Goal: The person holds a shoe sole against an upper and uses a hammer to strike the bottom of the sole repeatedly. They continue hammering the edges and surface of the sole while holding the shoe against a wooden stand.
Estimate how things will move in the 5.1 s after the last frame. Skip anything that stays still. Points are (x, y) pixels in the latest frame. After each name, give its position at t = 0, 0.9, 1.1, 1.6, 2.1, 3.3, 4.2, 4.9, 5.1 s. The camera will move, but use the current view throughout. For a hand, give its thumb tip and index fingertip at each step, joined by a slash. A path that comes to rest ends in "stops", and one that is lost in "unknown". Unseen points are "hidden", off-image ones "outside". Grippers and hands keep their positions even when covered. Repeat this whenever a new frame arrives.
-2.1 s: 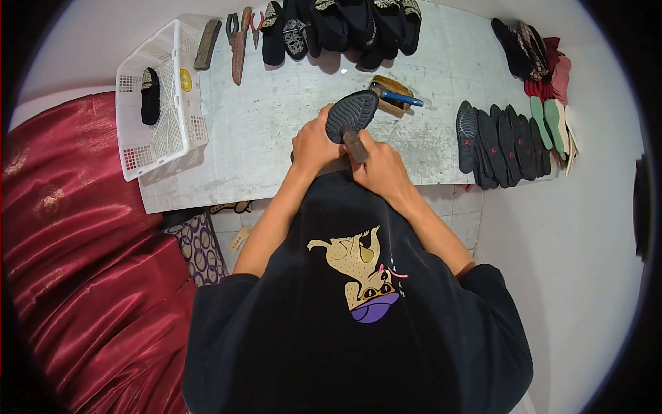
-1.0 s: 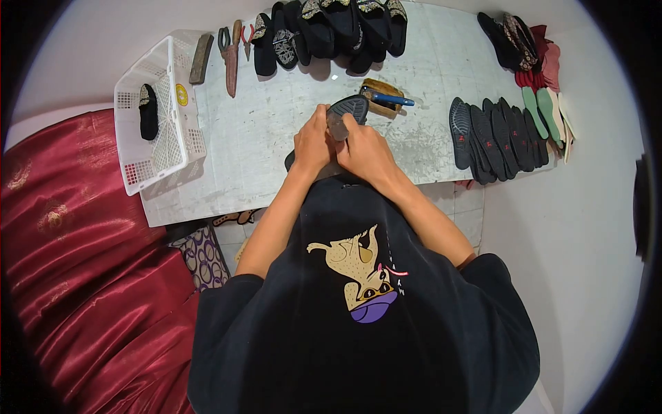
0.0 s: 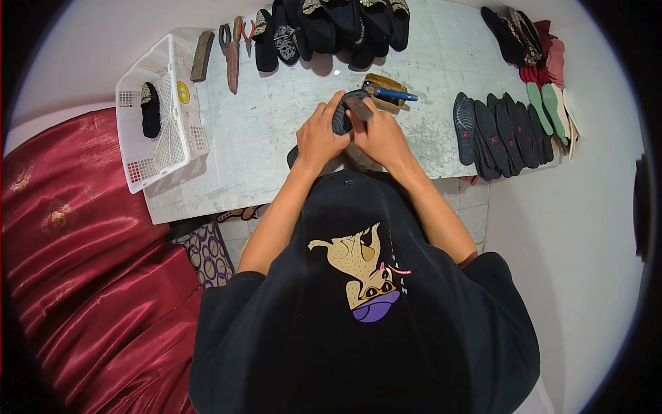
hammer with wooden handle: (359, 112) (380, 115) (375, 132) (365, 139) (380, 99) (364, 138) (359, 132) (352, 134) (349, 125)
left hand: (355, 126)/(342, 92) (362, 127)/(343, 91) (363, 131)/(344, 92) (357, 132)/(342, 92) (351, 135)/(341, 93) (348, 139)/(338, 95) (324, 155)/(326, 109) (323, 153)/(328, 104) (325, 151)/(316, 107)
right hand: (353, 115)/(357, 110) (366, 120)/(369, 113) (358, 132)/(367, 124) (354, 141)/(364, 136) (362, 103)/(362, 100) (351, 140)/(355, 131) (350, 140)/(359, 135) (343, 137)/(345, 130) (344, 132)/(346, 126)

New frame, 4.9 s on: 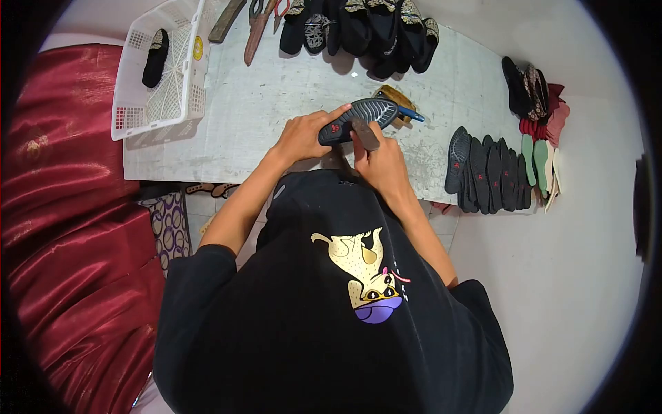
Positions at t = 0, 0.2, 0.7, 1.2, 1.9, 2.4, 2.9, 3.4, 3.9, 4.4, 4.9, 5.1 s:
black shoe with ribbed sole and red logo: (354, 119) (350, 118) (347, 122) (348, 123) (343, 125) (346, 122) (349, 120) (368, 118) (373, 114) (371, 118) (366, 116) (366, 116)
hammer with wooden handle: (365, 137) (362, 127) (359, 134) (367, 143) (349, 123) (373, 116) (362, 129) (351, 134) (344, 132) (377, 171) (411, 171) (411, 171)
left hand: (326, 147)/(347, 102) (330, 146)/(335, 101) (329, 152)/(316, 117) stops
right hand: (356, 137)/(359, 131) (356, 133)/(359, 127) (355, 136)/(358, 131) (353, 153)/(361, 139) (339, 129)/(349, 122) (357, 115)/(363, 113) (354, 134)/(363, 132) (347, 144)/(351, 128) (342, 143)/(350, 132) (373, 175)/(377, 164) (400, 164)/(408, 156) (399, 166)/(406, 159)

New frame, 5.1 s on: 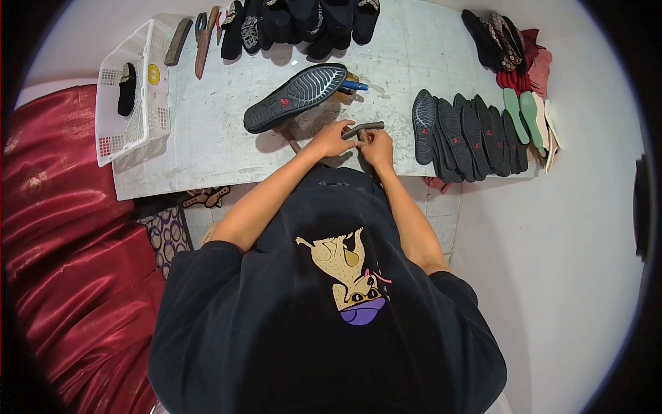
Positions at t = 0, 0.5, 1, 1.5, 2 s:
left hand: (355, 145)/(353, 122) (305, 137)/(300, 119) (265, 132)/(252, 104) (263, 136)/(254, 111) (262, 133)/(257, 114)
right hand: (357, 144)/(365, 135) (347, 112)/(352, 88) (336, 95)/(321, 65) (334, 94)/(322, 69) (336, 92)/(329, 70)

